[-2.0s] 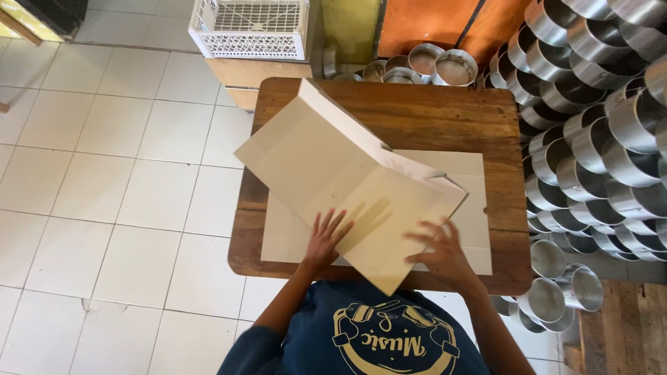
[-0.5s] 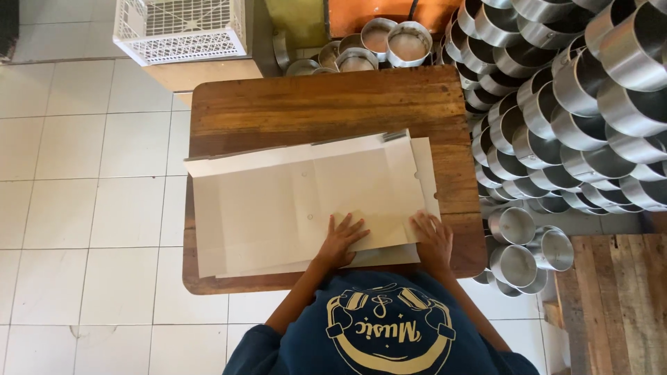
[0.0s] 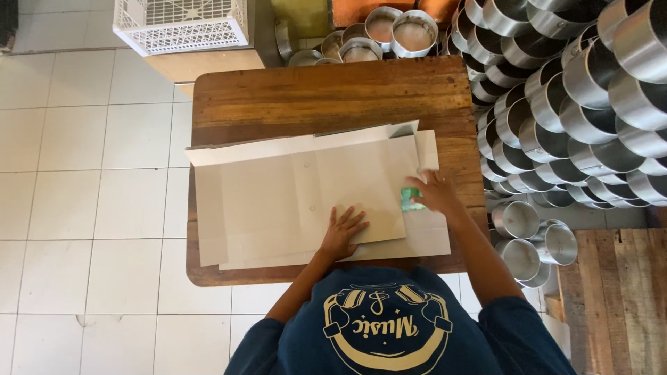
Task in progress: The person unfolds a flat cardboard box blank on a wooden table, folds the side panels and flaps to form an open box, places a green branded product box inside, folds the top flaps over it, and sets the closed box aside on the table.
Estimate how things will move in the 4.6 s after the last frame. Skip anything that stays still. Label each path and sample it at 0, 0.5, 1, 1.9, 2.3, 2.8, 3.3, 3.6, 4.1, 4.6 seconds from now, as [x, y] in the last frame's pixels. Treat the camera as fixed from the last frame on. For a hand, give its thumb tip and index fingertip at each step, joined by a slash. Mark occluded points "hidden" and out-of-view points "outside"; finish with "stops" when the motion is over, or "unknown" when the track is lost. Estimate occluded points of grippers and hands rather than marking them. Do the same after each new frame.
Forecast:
green printed cardboard box blank: [307, 200] [308, 199] [308, 193] [322, 203] [323, 201] [324, 199] [324, 200] [322, 201] [331, 195] [338, 193]
left hand: [355, 245]/[369, 223] [355, 245]/[368, 223] [346, 243]/[350, 223] [359, 222]/[364, 202] [372, 214]/[369, 188] [367, 216]/[363, 190] [324, 271]/[307, 232] [329, 255]/[318, 219] [317, 252]/[320, 225] [317, 250]/[320, 226]
right hand: [410, 200]/[406, 179] [407, 189]/[406, 170] [383, 236]/[374, 220] [384, 214]/[372, 200] [369, 219]/[370, 192] [366, 216]/[365, 190] [356, 239]/[353, 219] [356, 225]/[357, 220] [353, 234]/[350, 204] [342, 235]/[333, 223]

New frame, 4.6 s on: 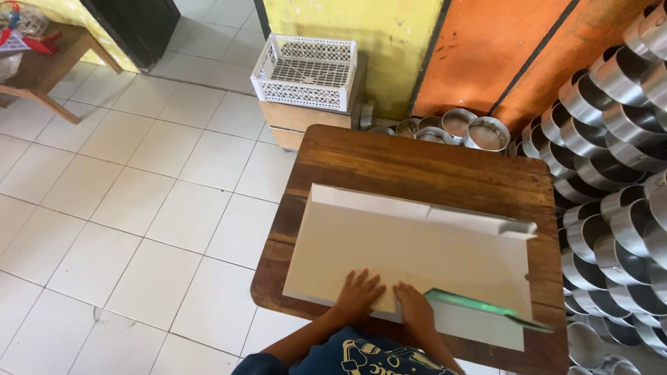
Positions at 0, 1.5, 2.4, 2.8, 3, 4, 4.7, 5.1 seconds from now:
left hand: [372, 307]/[383, 283] [346, 312]/[353, 287] [350, 300]/[357, 283] [351, 290]/[353, 281] [353, 270]/[353, 262] [361, 255]/[358, 232] [319, 255]/[303, 242] [319, 265]/[331, 265]
right hand: [403, 300]/[396, 285] [402, 272]/[391, 251] [381, 301]/[375, 285] [384, 291]/[380, 287] [379, 277]/[372, 264] [358, 255]/[361, 233] [335, 305]/[333, 277] [329, 288]/[325, 272]

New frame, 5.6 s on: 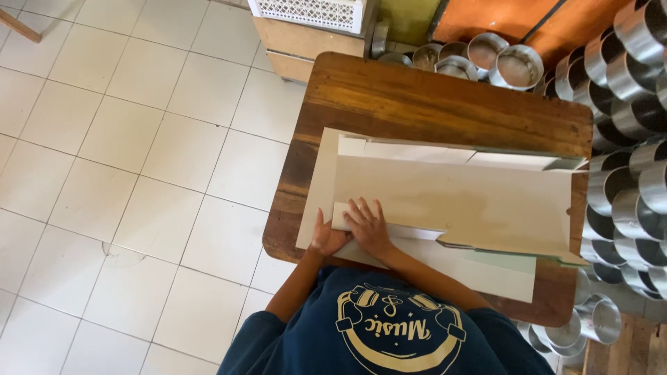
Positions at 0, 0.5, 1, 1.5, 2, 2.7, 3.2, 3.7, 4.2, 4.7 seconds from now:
green printed cardboard box blank: [450, 200] [455, 196] [473, 211] [510, 227] [469, 193] [419, 165] [420, 167] [419, 170] [413, 171] [427, 214]
green printed cardboard box blank: hidden hidden hidden hidden hidden [504, 180] [505, 179] [503, 187] [462, 183] [538, 134]
left hand: [318, 207]/[348, 204] [317, 204]/[353, 202] [313, 178]/[351, 173] [395, 219]/[392, 218] [358, 226]/[366, 218] [365, 233]/[365, 202] [368, 240]/[370, 209] [381, 236]/[373, 213] [367, 212]/[365, 212] [356, 225]/[350, 199]
right hand: [350, 223]/[345, 212] [358, 236]/[351, 210] [448, 270]/[442, 268] [522, 290]/[519, 285] [532, 255]/[526, 255] [468, 243]/[475, 239] [458, 248]/[479, 225] [447, 243]/[459, 224] [453, 222]/[453, 228] [519, 218]/[491, 211]

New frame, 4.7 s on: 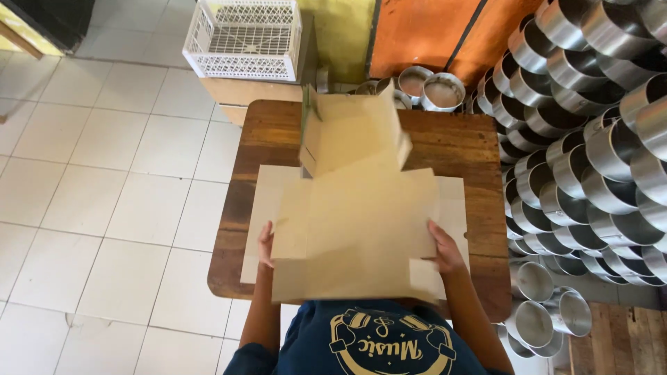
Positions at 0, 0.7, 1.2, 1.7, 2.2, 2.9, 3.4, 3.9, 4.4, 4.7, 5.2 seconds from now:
green printed cardboard box blank: [352, 229] [356, 206] [356, 173] [360, 173] [363, 170] [362, 171] [353, 175] [360, 189] [357, 196] [363, 188] [327, 249]
left hand: [287, 248]/[281, 225] [321, 211]/[312, 187] [313, 188]/[289, 157] [359, 274]/[361, 259] [363, 264]/[372, 237] [375, 266]/[382, 243] [382, 254]/[383, 246] [389, 280]/[395, 275] [352, 178]/[353, 170] [353, 237]/[358, 218] [371, 236]/[367, 220]
right hand: [434, 222]/[414, 219] [424, 233]/[429, 204] [425, 219]/[434, 199] [402, 232]/[396, 227] [386, 246]/[383, 255] [389, 244]/[384, 248] [395, 251]/[394, 258] [390, 220]/[410, 198] [381, 243]/[379, 227] [417, 234]/[421, 241] [404, 225]/[410, 241]

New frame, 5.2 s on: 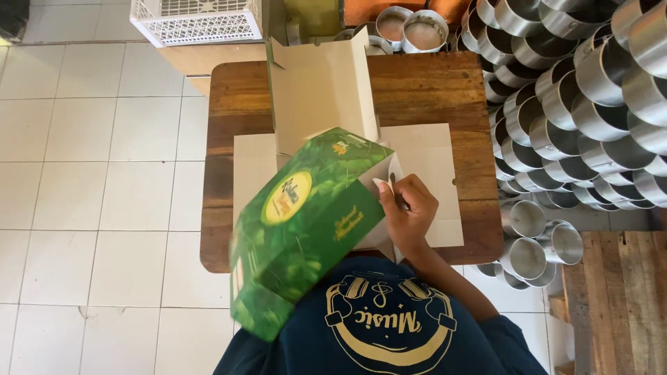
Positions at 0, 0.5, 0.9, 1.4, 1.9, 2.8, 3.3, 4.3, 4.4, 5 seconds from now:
green printed cardboard box blank: [307, 219] [289, 234] [283, 221] [298, 196] [309, 193] [340, 172] [339, 175] stops
left hand: [354, 200]/[348, 183] [339, 205]/[335, 190] [328, 217]/[325, 201] [329, 226]/[327, 208] [329, 228]/[328, 210] [381, 200]/[381, 180] [387, 207]/[388, 187] [319, 195]/[322, 177] [321, 194]/[326, 180] [315, 199]/[322, 192]
right hand: [381, 183]/[389, 200] [366, 193]/[377, 205] [369, 203]/[370, 203] [380, 194]/[383, 187] [368, 201]/[367, 184] [349, 209]/[342, 175] [350, 212]/[344, 179] [353, 218]/[353, 185] [358, 213]/[352, 191] [380, 204]/[368, 187]

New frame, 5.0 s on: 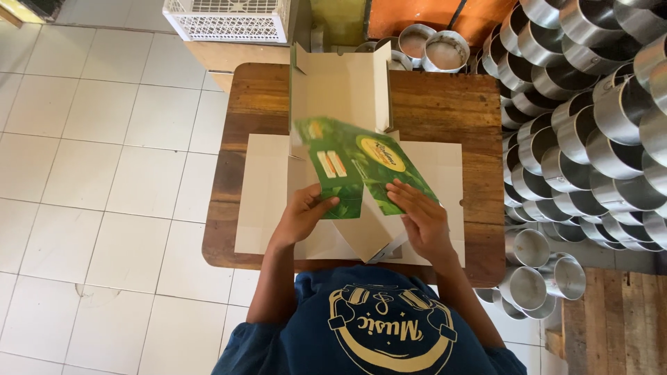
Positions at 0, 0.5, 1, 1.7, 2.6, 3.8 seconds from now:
green printed cardboard box blank: [367, 179] [369, 184] [364, 175] [363, 178] [366, 177] [347, 182]
left hand: [335, 199]/[343, 193] [365, 210]/[367, 204] [382, 208]/[378, 197] [387, 217]/[389, 208] [388, 219]/[389, 210] [388, 229]/[386, 212]
right hand: [401, 210]/[391, 192] [436, 201]/[430, 182] [414, 212]/[413, 190] [416, 220]/[405, 205] [403, 222]/[403, 209] [400, 219]/[400, 213]

